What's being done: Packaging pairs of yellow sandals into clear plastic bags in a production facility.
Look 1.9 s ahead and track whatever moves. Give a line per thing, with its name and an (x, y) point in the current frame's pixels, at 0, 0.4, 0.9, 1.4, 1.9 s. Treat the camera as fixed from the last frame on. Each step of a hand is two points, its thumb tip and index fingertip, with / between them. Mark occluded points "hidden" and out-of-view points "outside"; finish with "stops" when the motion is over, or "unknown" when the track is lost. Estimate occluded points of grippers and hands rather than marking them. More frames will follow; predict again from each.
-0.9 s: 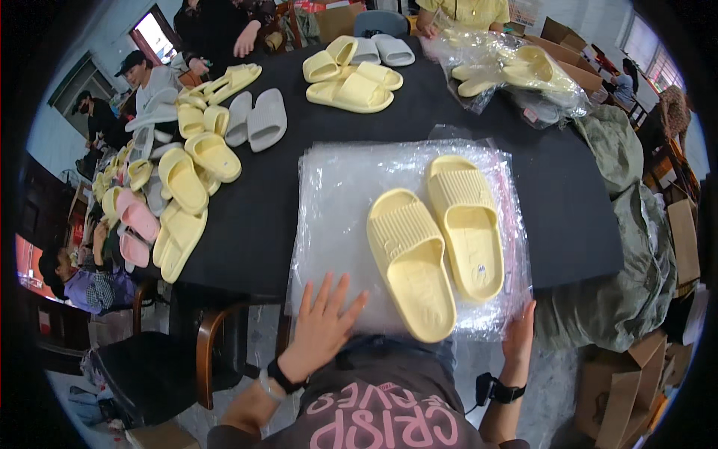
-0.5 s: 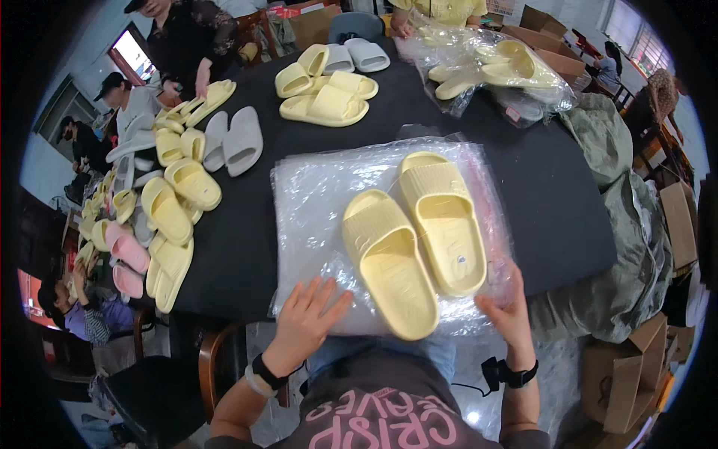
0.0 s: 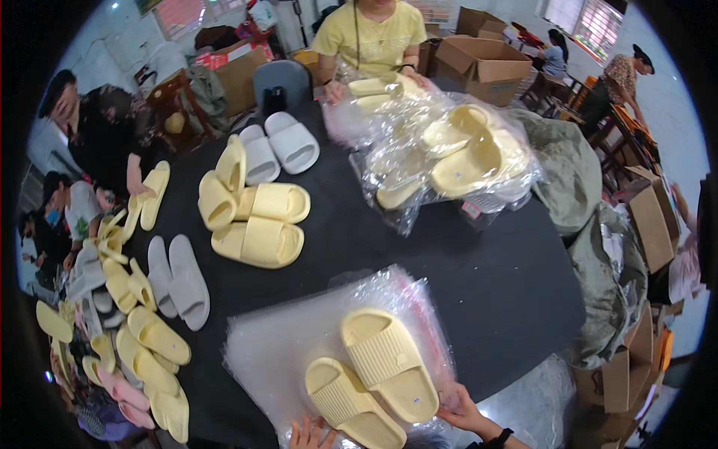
stack of clear plastic bags: (340, 357) (359, 355) (359, 355) hidden hidden
left hand: (327, 439)/(333, 427) outside/(313, 427) (364, 412)/(367, 397) (524, 410)/(520, 402) (551, 392)/(544, 388)
right hand: (434, 413)/(444, 384) (474, 433)/(501, 404) outside outside outside

